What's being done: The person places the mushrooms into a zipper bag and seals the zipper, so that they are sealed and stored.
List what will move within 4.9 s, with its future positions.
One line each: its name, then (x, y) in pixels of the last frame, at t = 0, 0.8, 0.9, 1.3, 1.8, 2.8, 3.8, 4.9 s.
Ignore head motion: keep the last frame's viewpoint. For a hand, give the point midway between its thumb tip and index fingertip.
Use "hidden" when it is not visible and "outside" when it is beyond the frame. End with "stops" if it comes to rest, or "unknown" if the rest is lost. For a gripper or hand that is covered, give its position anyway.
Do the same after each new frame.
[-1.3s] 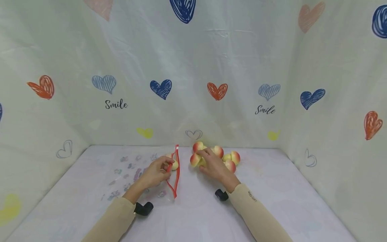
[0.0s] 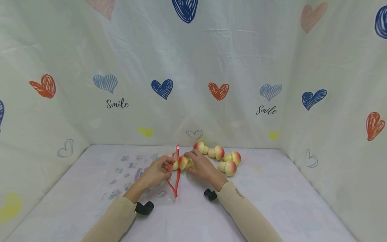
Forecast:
red-capped yellow toy mushroom: (172, 163) (169, 161) (168, 161) (165, 161) (162, 160) (160, 160) (159, 160) (157, 160)
red-capped yellow toy mushroom: (185, 163) (181, 163) (181, 163) (180, 163) (180, 163) (179, 163) (178, 162) (175, 162)
right hand: (184, 163) (181, 164) (180, 164) (179, 164) (179, 164) (179, 165) (178, 166) (175, 165)

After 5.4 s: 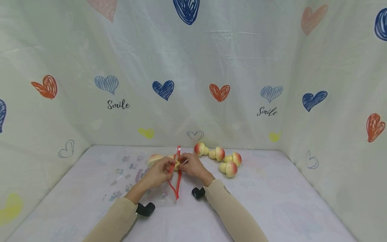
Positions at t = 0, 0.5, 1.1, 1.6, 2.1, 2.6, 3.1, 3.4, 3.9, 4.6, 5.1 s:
right hand: (175, 165) (174, 166) (174, 166) (179, 164) (189, 165) (200, 165) (210, 164) (215, 162) (222, 161) (225, 164) (225, 166)

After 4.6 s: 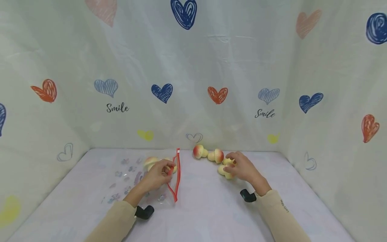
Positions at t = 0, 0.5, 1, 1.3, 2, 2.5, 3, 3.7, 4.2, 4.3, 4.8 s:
red-capped yellow toy mushroom: (227, 171) (226, 171) (227, 171) (227, 171) (227, 171) (227, 170) (225, 169) (220, 170) (215, 170) (215, 170) (212, 172)
right hand: (224, 165) (224, 167) (224, 169) (225, 170) (225, 171) (225, 171) (223, 170) (219, 170) (216, 170) (215, 170) (212, 171)

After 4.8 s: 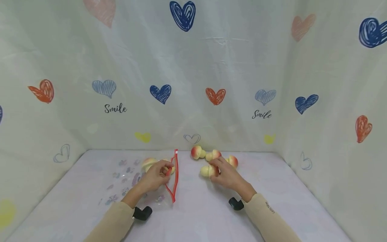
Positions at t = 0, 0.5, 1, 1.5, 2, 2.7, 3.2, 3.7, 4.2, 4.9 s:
red-capped yellow toy mushroom: (168, 167) (168, 167) (168, 167) (168, 167) (168, 167) (168, 167) (166, 165) (164, 164) (162, 163) (159, 163)
red-capped yellow toy mushroom: (210, 172) (207, 172) (203, 172) (196, 171) (189, 170) (184, 169) (182, 169) (181, 168) stops
right hand: (210, 172) (207, 172) (203, 171) (195, 170) (189, 169) (183, 169) (182, 169) (180, 169) (179, 168) (176, 168)

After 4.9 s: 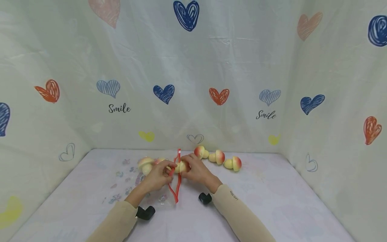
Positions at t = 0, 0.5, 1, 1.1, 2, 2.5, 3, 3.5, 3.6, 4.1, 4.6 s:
red-capped yellow toy mushroom: (181, 167) (181, 167) (180, 166) (180, 166) (178, 166) (177, 165) (177, 165) (176, 165) (176, 165) (174, 164) (172, 164)

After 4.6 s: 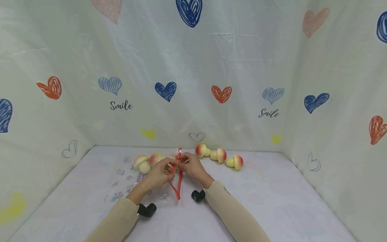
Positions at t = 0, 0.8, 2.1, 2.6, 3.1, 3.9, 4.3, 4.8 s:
right hand: (175, 164) (173, 165) (194, 166) (206, 165) (216, 167) (226, 159) (231, 157) (233, 159)

